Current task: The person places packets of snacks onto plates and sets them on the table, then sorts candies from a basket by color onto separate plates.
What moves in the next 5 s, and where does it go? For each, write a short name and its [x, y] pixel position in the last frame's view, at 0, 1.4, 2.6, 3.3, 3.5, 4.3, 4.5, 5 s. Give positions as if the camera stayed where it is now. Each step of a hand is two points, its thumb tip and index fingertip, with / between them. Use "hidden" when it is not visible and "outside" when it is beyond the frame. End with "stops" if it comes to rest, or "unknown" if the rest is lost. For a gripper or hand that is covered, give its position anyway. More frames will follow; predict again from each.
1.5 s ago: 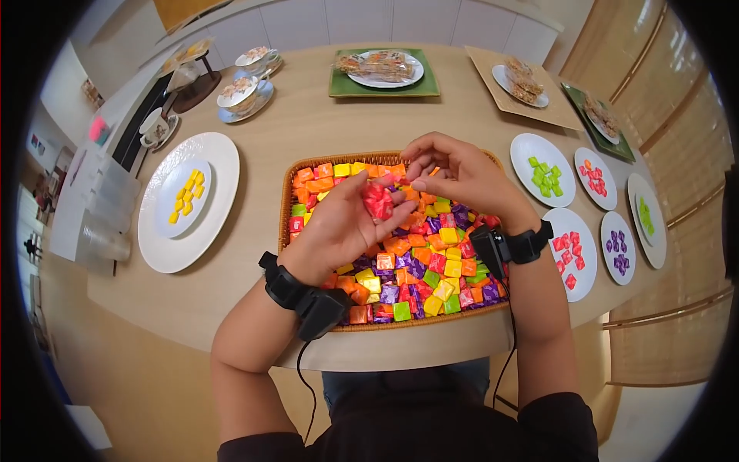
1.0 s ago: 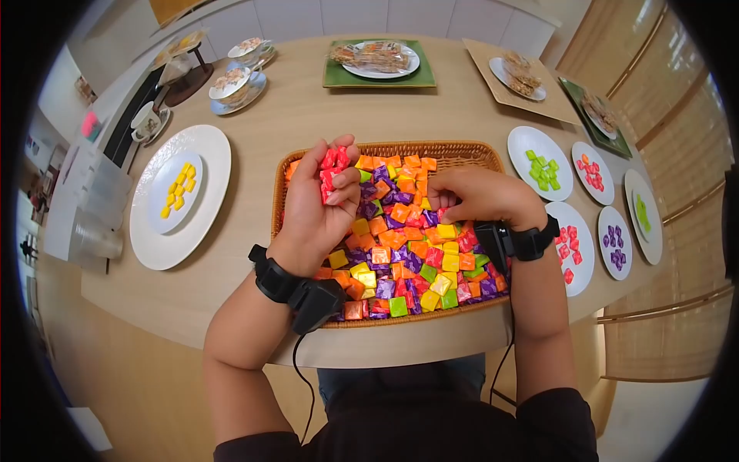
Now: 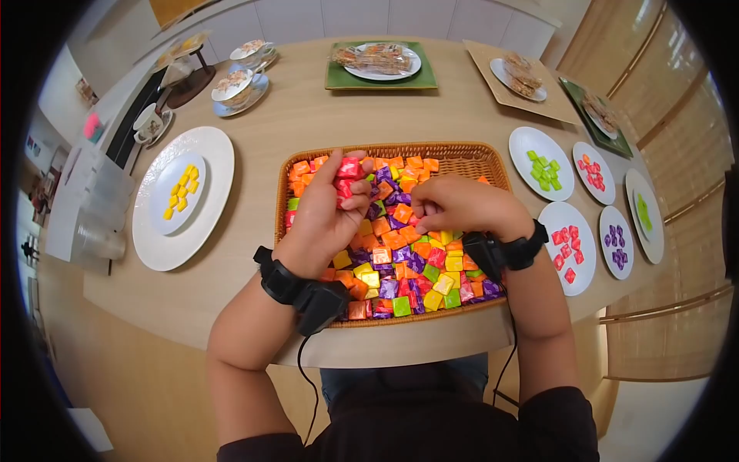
bunch of red candies: [348, 177] [396, 178] [597, 176] hidden hidden hidden hidden hidden
left hand: [336, 152]/[359, 156] [410, 179]/[416, 153] [372, 172]/[379, 163] [336, 149]/[352, 144] [338, 149]/[354, 144] [365, 167]/[384, 166] [366, 167]/[385, 165] [372, 164]/[394, 178]
right hand: [423, 231]/[427, 217] [398, 149]/[388, 165] [597, 148]/[600, 152] [456, 243]/[437, 205] [425, 206]/[415, 175] [432, 232]/[430, 213] [434, 233]/[430, 218] [449, 245]/[443, 213]

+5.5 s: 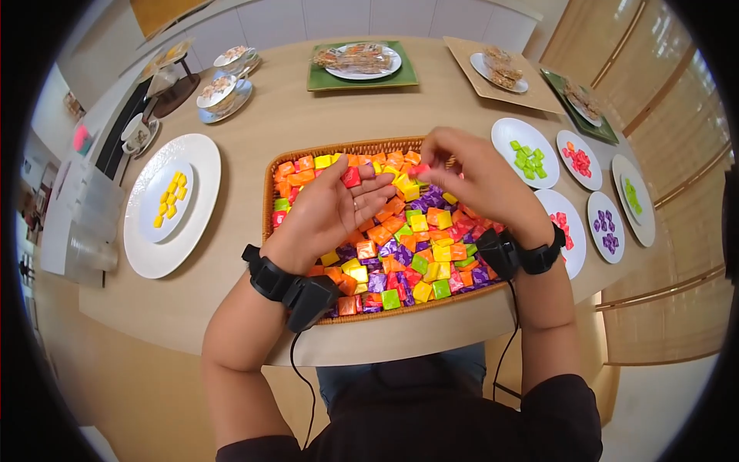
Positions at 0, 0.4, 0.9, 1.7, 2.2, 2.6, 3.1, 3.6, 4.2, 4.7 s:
bunch of red candies: [351, 177] [364, 175] [368, 166] [333, 172] [349, 174] [252, 128] [245, 135] [322, 167] [268, 150] [303, 165]
left hand: [341, 155]/[370, 173] [355, 157]/[368, 168] [360, 161]/[364, 167] [324, 150]/[340, 151] [335, 156]/[358, 160] [246, 106]/[259, 103] [240, 111]/[252, 110] [313, 142]/[334, 145] [264, 124]/[278, 121] [301, 137]/[317, 136]
right hand: [426, 177]/[431, 164] [471, 213]/[468, 179] [430, 201]/[418, 176] [398, 160]/[402, 151] [369, 143]/[375, 123] [350, 247]/[324, 235] [348, 232]/[341, 217] [362, 150]/[353, 118] [368, 208]/[355, 200] [373, 205]/[365, 187]

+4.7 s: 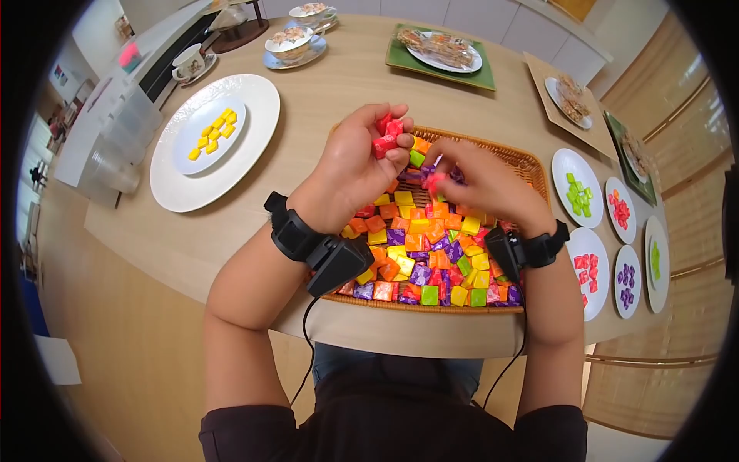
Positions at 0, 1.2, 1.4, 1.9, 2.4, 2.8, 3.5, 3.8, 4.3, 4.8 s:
bunch of red candies: [387, 135] [399, 159] [398, 159] [450, 163] [569, 155] [597, 262] [585, 263] hidden hidden hidden
bunch of green candies: hidden hidden hidden hidden hidden hidden hidden hidden [427, 195] [390, 138]
left hand: [388, 106]/[405, 110] [384, 128]/[405, 135] [380, 130]/[403, 136] [428, 111]/[454, 112] [380, 112]/[395, 111] [393, 118]/[403, 114] [372, 101]/[392, 104] [357, 96]/[385, 100] [361, 99]/[388, 105] [384, 108]/[407, 118]
right hand: [439, 197]/[436, 177] [461, 154]/[458, 143] [446, 148]/[447, 128] [452, 127]/[417, 138] [555, 157]/[544, 171] [595, 267]/[597, 266] [582, 240]/[582, 219] [460, 200]/[461, 175] [430, 211]/[435, 190] [443, 140]/[447, 124]

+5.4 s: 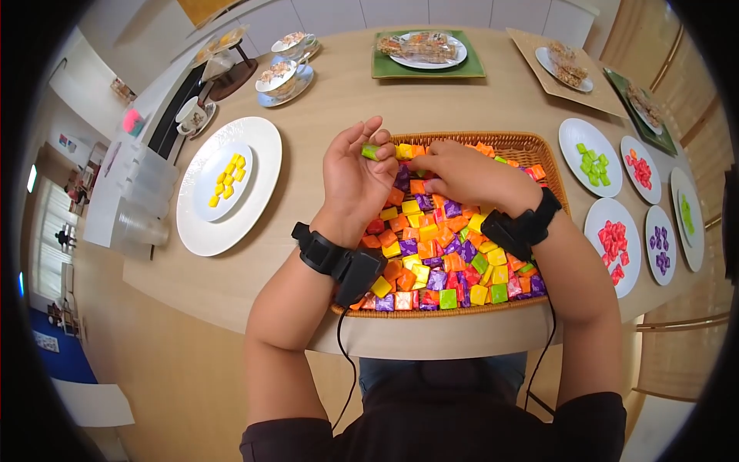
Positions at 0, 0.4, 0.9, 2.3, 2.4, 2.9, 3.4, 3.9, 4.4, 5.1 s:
bunch of green candies: [371, 151] [396, 170] [391, 148] [377, 154] [380, 157] [414, 166] [407, 163] [378, 156] [406, 169] [392, 163]
left hand: [360, 125]/[378, 121] [399, 140]/[413, 146] [383, 130]/[402, 136] [366, 133]/[389, 135] [368, 135]/[392, 137] [410, 146]/[429, 153] [401, 135]/[427, 145] [370, 128]/[392, 128] [394, 134]/[423, 150] [392, 136]/[411, 134]
right hand: [432, 188]/[422, 173] [447, 138]/[442, 119] [499, 255]/[487, 199] [437, 214]/[433, 199] [440, 187]/[440, 172] [449, 150]/[447, 140] [459, 125]/[455, 117] [429, 229]/[416, 223] [445, 158]/[430, 129] [485, 221]/[493, 205]

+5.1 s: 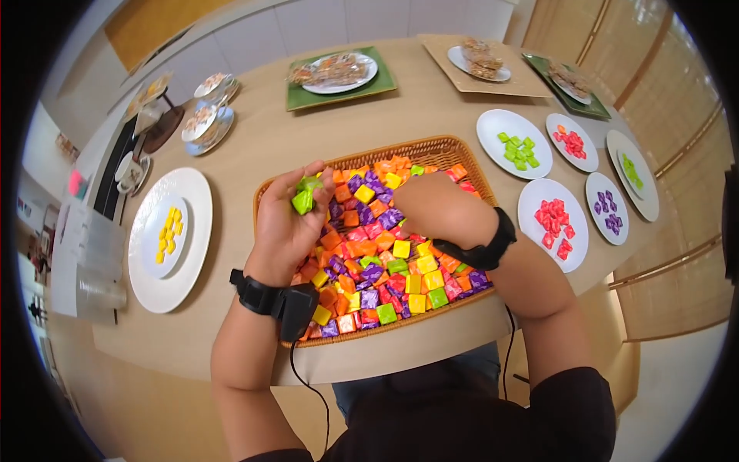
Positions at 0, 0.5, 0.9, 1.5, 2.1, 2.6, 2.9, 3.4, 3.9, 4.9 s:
bunch of green candies: [305, 195] [320, 208] [308, 185] [360, 189] [529, 115] [522, 149] hidden hidden hidden hidden
bunch of green candies: hidden hidden hidden hidden hidden hidden hidden [455, 193] [312, 182] [310, 200]
left hand: [300, 170]/[320, 164] [315, 173]/[341, 177] [312, 166]/[317, 168] [331, 177]/[348, 161] [286, 167]/[298, 161] [290, 168]/[301, 163] [283, 167]/[298, 160] [284, 165]/[305, 162] [306, 165]/[338, 171] [316, 173]/[324, 175]
right hand: [410, 231]/[416, 214] [359, 188]/[349, 157] [350, 157]/[327, 200] [349, 157]/[335, 179] [517, 121]/[523, 124] [517, 130]/[518, 125] [499, 123]/[498, 114] [461, 204]/[453, 182] [321, 184]/[323, 169] [431, 230]/[420, 215]

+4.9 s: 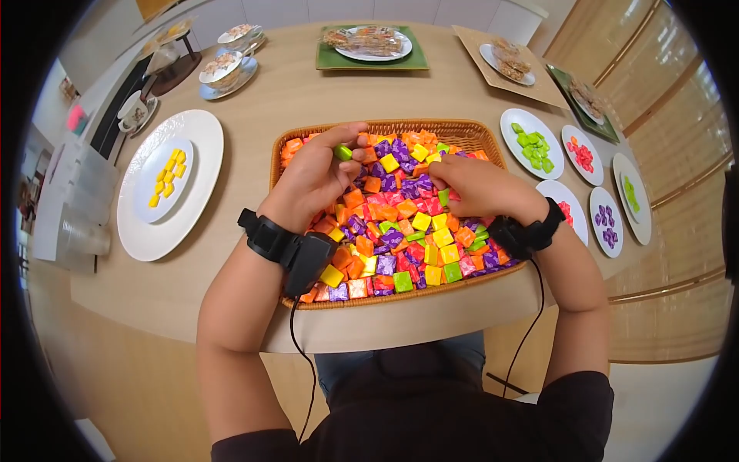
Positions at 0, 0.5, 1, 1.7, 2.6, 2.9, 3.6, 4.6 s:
bunch of green candies: [343, 152] [351, 145] [343, 147] [349, 146] [369, 162] [345, 148] [364, 160] [504, 92]
left hand: [356, 126]/[362, 130] [351, 116]/[372, 133] [350, 125]/[361, 128] [349, 119]/[367, 132] [366, 127]/[394, 144] [347, 123]/[367, 133] [356, 120]/[384, 136] [326, 110]/[341, 110]
right hand: [455, 206]/[446, 189] [409, 153]/[406, 134] [405, 234]/[378, 219] [422, 216]/[424, 205] [394, 150]/[385, 124] [399, 253]/[387, 244] [376, 155]/[377, 137] [502, 76]/[487, 69]

